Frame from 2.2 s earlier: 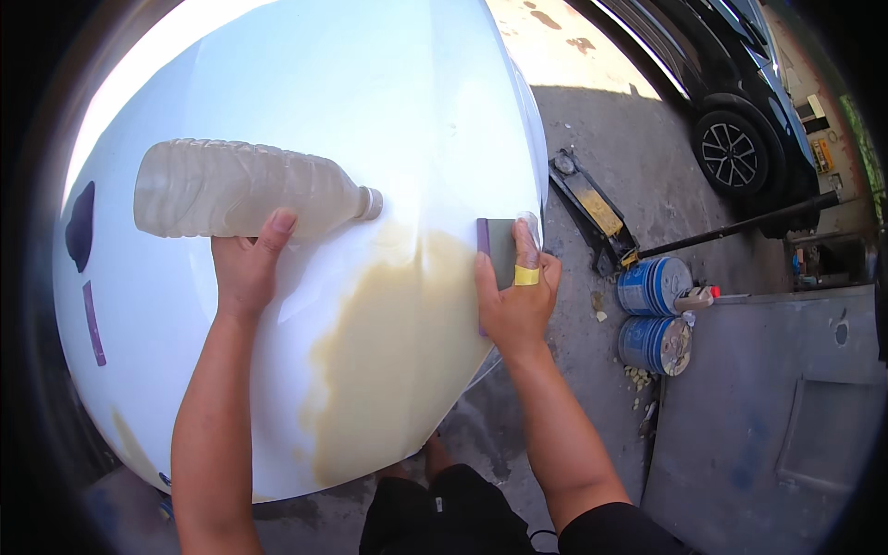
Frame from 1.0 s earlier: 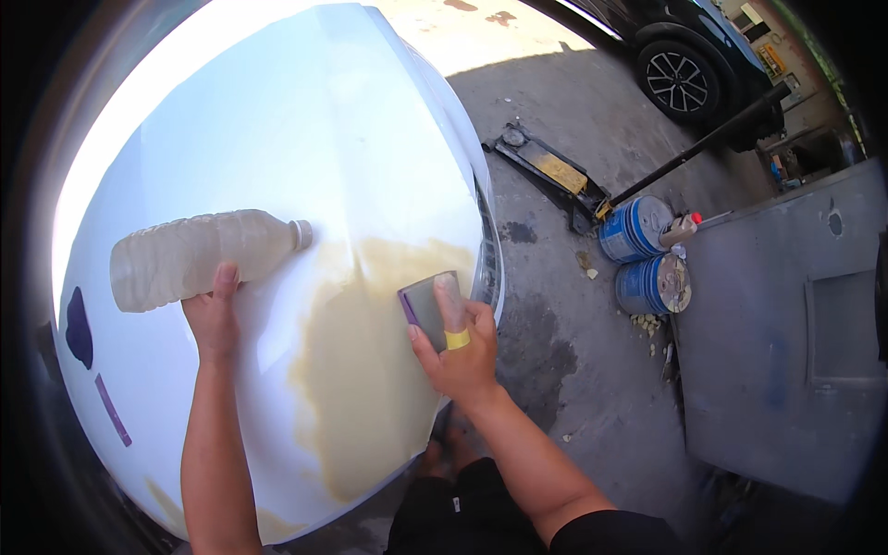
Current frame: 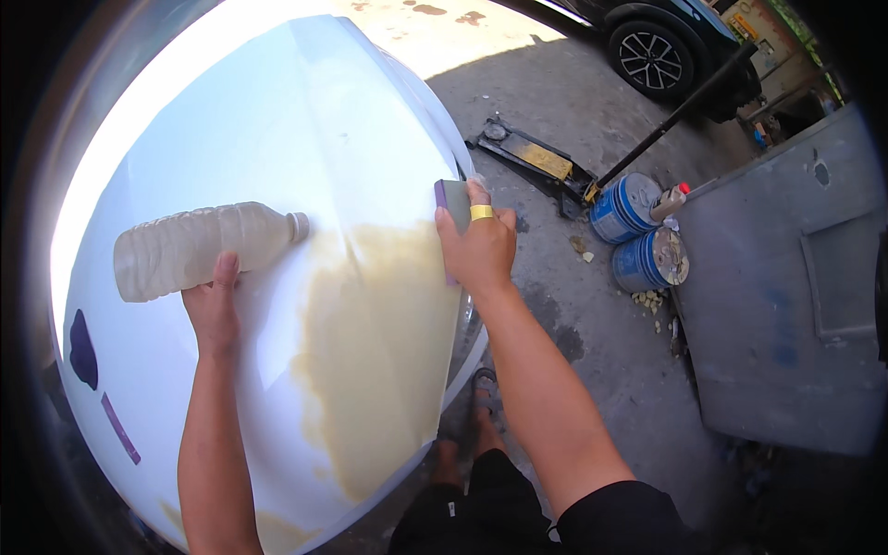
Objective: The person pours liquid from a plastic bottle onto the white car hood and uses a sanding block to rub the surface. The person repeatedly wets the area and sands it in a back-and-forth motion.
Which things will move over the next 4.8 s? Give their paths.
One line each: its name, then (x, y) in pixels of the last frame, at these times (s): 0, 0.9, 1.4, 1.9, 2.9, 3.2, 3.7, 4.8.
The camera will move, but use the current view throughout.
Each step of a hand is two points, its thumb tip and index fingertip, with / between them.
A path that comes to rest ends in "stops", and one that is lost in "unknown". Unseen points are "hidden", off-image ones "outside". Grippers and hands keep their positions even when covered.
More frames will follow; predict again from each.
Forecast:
sanding block with purple sandpaper: (459, 226) (449, 225) (443, 272) (420, 325) (398, 277) (391, 309) (385, 331) (378, 275)
right hand: (439, 233)/(470, 197) (428, 225)/(454, 186) (421, 280)/(445, 237) (402, 324)/(419, 276) (377, 283)/(401, 231) (372, 323)/(389, 267) (369, 336)/(381, 281) (361, 291)/(371, 235)

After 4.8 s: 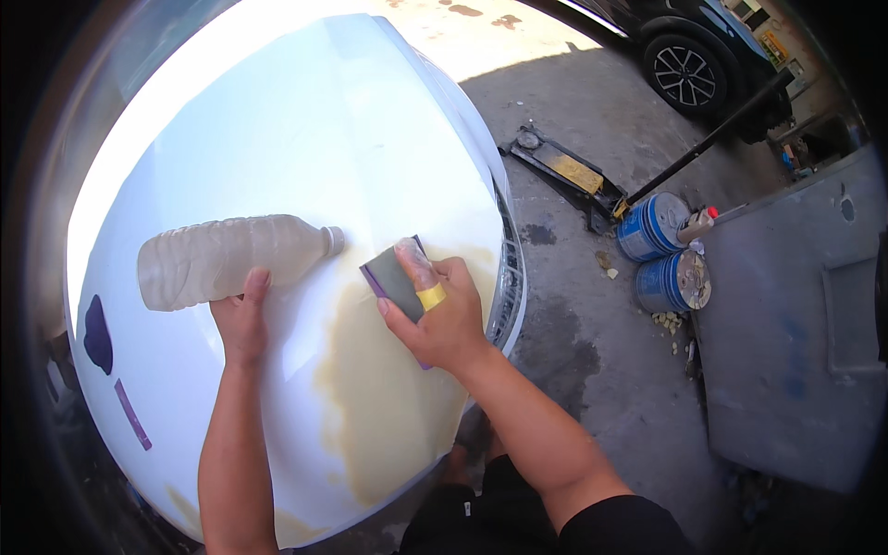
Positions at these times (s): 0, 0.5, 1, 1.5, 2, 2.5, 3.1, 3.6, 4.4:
sanding block with purple sandpaper: (407, 291) (392, 256) (387, 256) (396, 285) (412, 348) (421, 378) (432, 294) (447, 312) (451, 344)
right hand: (388, 305)/(402, 250) (372, 269)/(383, 212) (367, 268)/(376, 210) (378, 299)/(389, 244) (394, 370)/(404, 322) (405, 393)/(422, 349) (410, 298)/(436, 248) (424, 319)/(450, 273) (431, 355)/(455, 313)

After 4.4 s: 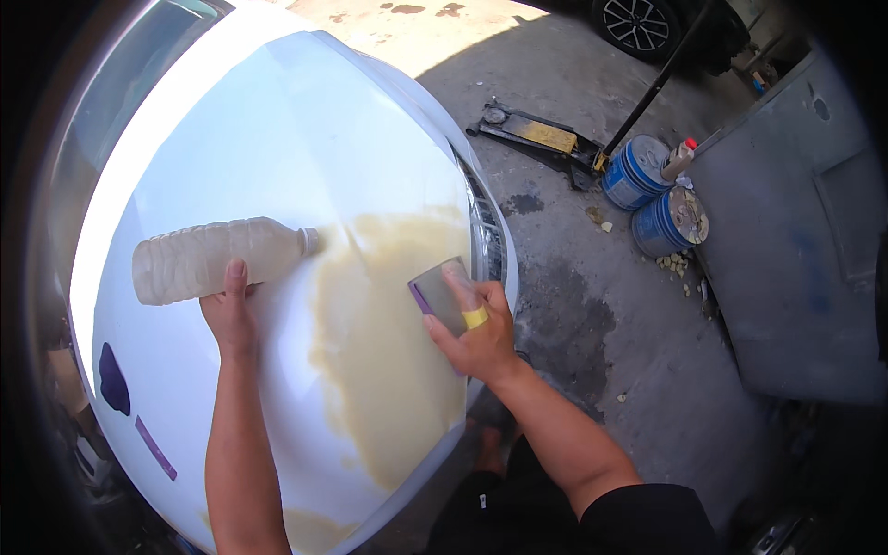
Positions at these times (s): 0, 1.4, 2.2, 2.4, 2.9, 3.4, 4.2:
sanding block with purple sandpaper: (448, 305) (408, 216) (415, 365) (376, 225) (386, 220) (411, 230) (452, 391)
right hand: (431, 320)/(446, 273) (389, 233)/(407, 180) (412, 395)/(408, 348) (360, 244)/(369, 191) (373, 243)/(380, 187) (393, 237)/(410, 189) (434, 417)/(446, 375)

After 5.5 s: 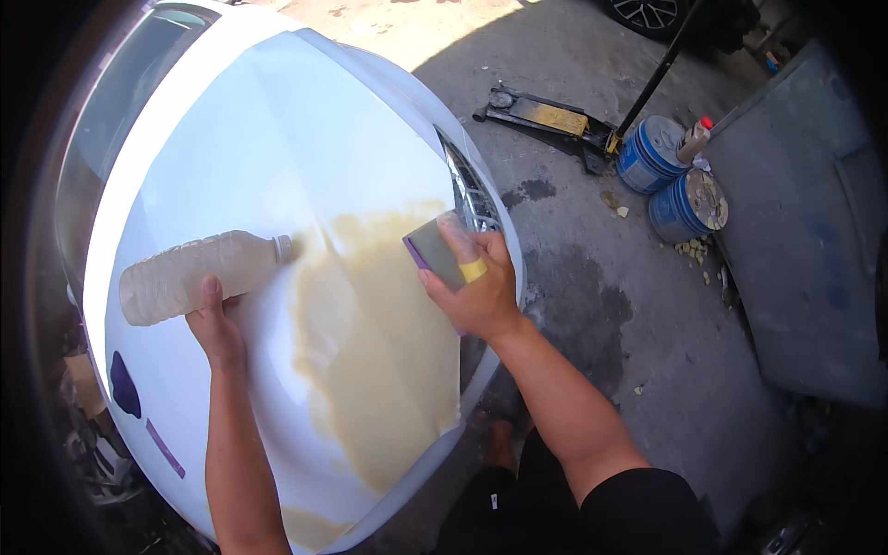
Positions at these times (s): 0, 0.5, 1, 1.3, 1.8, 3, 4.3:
translucent plastic bottle: (201, 275) (208, 275) (219, 367) (292, 416) (319, 425) (499, 415) (524, 465)
sanding block with purple sandpaper: (445, 261) (580, 256) (486, 194) (287, 168) (257, 167) stops
left hand: (208, 274)/(209, 259) (214, 278)/(219, 266) (252, 350)/(220, 341) (246, 399)/(249, 367) (298, 416)/(283, 401) (413, 204)/(357, 155) (455, 393)/(458, 337)
right hand: (428, 274)/(443, 222) (573, 239)/(589, 206) (482, 216)/(477, 159) (308, 189)/(282, 156) (296, 311)/(282, 249) (488, 420)/(503, 342) (519, 472)/(531, 409)

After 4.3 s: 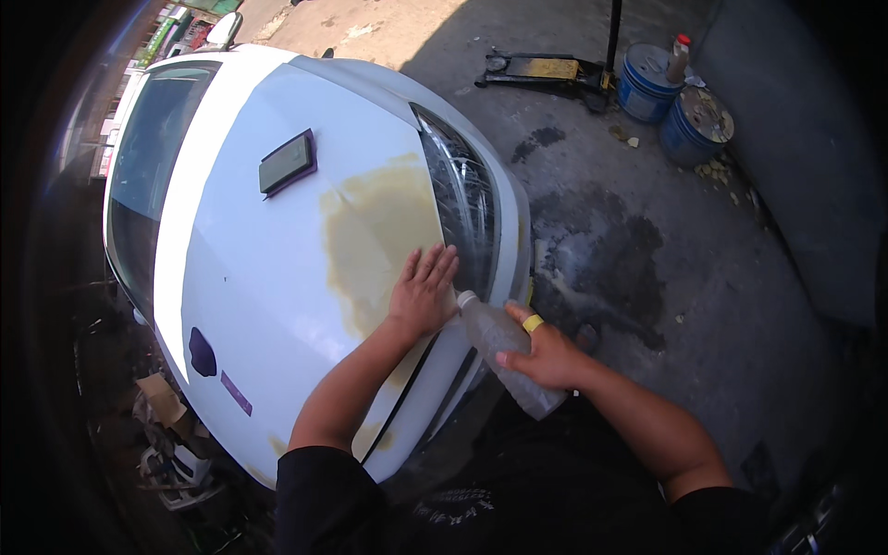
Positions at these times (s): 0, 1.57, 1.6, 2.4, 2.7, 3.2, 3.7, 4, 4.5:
translucent plastic bottle: (511, 355) (487, 342) (489, 342) (492, 331) (493, 331) (482, 339) (462, 330) (483, 343) (517, 366)
left hand: (458, 305)/(453, 257) (394, 156)/(348, 136) (394, 156)/(350, 136) (434, 159)/(406, 125) (455, 259)/(441, 214) (397, 178)/(351, 157) (375, 172)/(336, 149) (417, 198)/(386, 160) (457, 321)/(452, 284)
right hand: (501, 357)/(515, 306) (480, 351)/(492, 288) (479, 353)/(491, 289) (483, 338)/(504, 280) (482, 334)/(501, 279) (473, 344)/(489, 282) (449, 333)/(464, 274) (472, 347)/(486, 289) (506, 367)/(512, 316)

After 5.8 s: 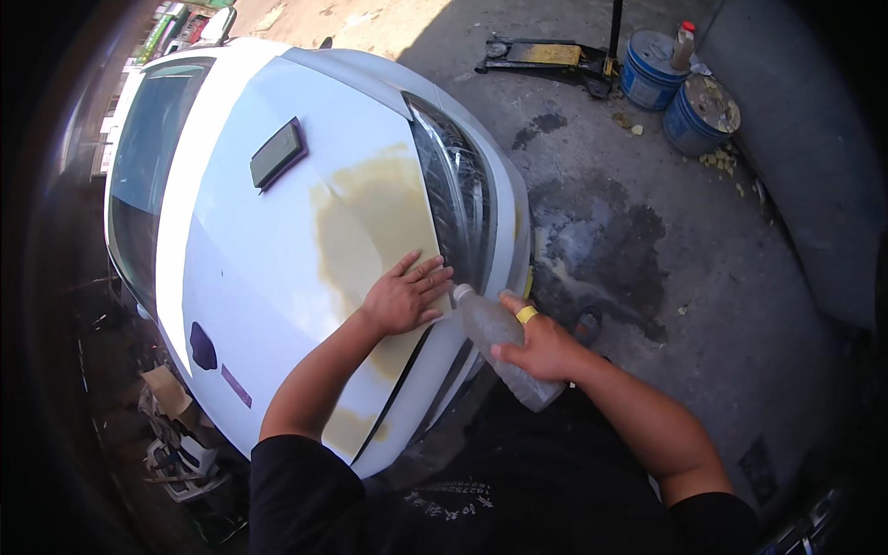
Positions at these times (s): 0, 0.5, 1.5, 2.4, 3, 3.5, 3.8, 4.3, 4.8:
translucent plastic bottle: (508, 348) (489, 332) (505, 360) (493, 344) (501, 364) (369, 328) (291, 297) (306, 296) (306, 297)
left hand: (438, 312)/(449, 282) (416, 137)/(393, 106) (427, 304)/(403, 268) (446, 273)/(416, 232) (452, 371)/(426, 333) (379, 300)/(323, 283) (310, 272)/(299, 266) (320, 268)/(303, 260) (326, 270)/(305, 266)
right hand: (496, 349)/(507, 296) (477, 338)/(495, 283) (495, 367)/(502, 309) (484, 345)/(489, 292) (487, 366)/(491, 314) (358, 295)/(379, 238) (311, 174)/(287, 129) (304, 166)/(265, 147) (262, 140)/(269, 130)

